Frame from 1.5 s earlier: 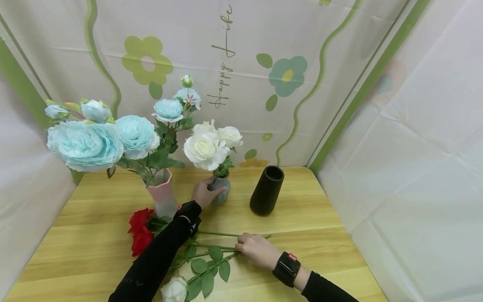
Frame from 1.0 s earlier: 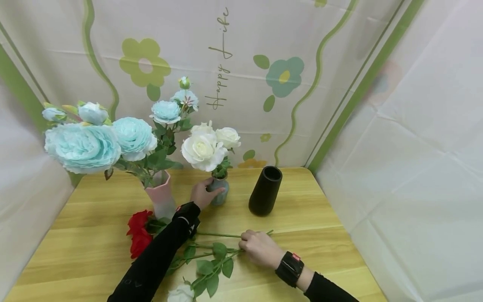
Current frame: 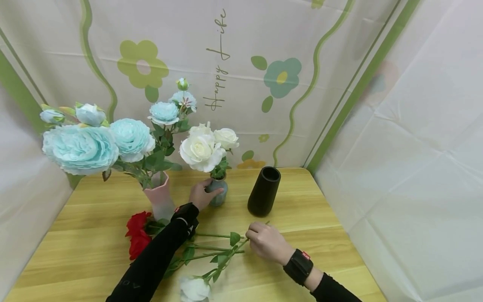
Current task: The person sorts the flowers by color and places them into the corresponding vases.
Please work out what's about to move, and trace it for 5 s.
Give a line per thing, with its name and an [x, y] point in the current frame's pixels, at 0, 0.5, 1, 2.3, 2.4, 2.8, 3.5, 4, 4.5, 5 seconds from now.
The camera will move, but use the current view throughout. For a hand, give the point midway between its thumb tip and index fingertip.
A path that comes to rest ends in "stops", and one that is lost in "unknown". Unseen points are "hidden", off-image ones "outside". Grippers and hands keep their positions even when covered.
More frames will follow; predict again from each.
white rose with leafy stem: [217, 268] [217, 256] [240, 207] [283, 177] [287, 175] [302, 176] [300, 172] [285, 166] [263, 158] [245, 161]
right hand: [251, 240] [250, 234] [250, 225] [255, 205] [256, 203] [262, 193] [257, 174] [248, 169] [233, 169] [224, 172]

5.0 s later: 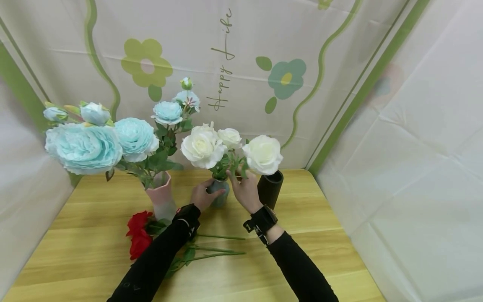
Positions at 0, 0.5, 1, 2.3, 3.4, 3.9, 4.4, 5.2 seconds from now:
white rose with leafy stem: [249, 163] [236, 162] [223, 166] [237, 170] stops
red rose with sparse leaves: [177, 265] [177, 265] [177, 265] [177, 265] [178, 268] [201, 260] [166, 263] [202, 272]
left hand: [220, 184] [219, 185] [221, 186] [220, 185] [226, 203] [258, 196] [266, 183] [272, 182]
right hand: [227, 173] [221, 173] [218, 173] [226, 216] [228, 260] [227, 259] [225, 257] [247, 255]

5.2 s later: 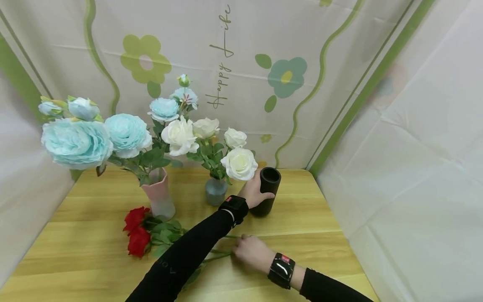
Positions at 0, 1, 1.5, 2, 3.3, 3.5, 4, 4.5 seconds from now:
red rose with sparse leaves: [195, 269] [233, 270] [266, 256] [304, 214] [346, 140] [336, 138] [290, 134] [279, 127]
right hand: [242, 255] [264, 245] [272, 237] [283, 216] [296, 163] [290, 163] [279, 167] [277, 170]

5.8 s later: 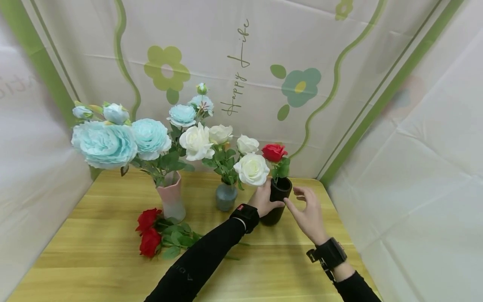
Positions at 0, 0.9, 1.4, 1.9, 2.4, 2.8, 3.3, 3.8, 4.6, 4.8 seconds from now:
red rose with leafy stem: [175, 244] [175, 244] [175, 244] [175, 244] [179, 248] [173, 262] [220, 286] [233, 287] [259, 286] [266, 280]
right hand: [290, 195] [251, 254] [237, 262] [233, 263] [227, 260] [233, 259] [249, 261] [257, 262] [267, 260] [262, 260]

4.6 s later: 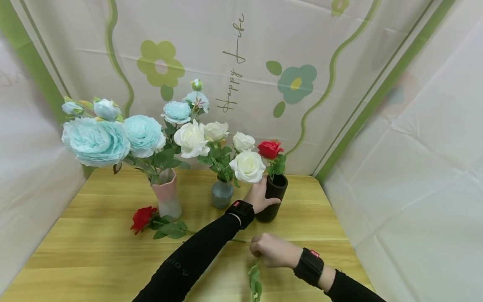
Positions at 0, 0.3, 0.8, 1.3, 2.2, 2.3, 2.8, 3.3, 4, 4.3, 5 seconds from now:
red rose with leafy stem: [255, 283] [262, 277] [270, 230] [277, 187] [341, 151] [342, 149] [340, 149] [320, 146] [294, 143] [283, 169] [283, 169]

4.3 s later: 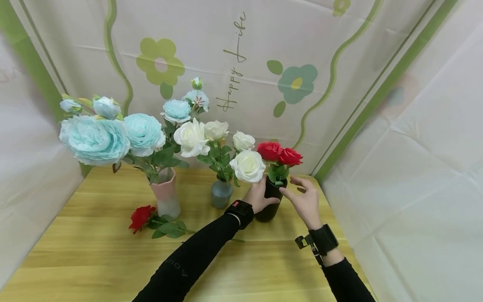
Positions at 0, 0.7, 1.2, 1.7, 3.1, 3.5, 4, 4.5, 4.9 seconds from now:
red rose with leafy stem: [167, 225] [167, 225] [167, 225] [167, 225] [190, 236] [190, 235] [214, 263] [229, 270] [259, 276]
right hand: [287, 184] [278, 219] [248, 242] [242, 243] [256, 246] [252, 248] [266, 244] [277, 237] [281, 240]

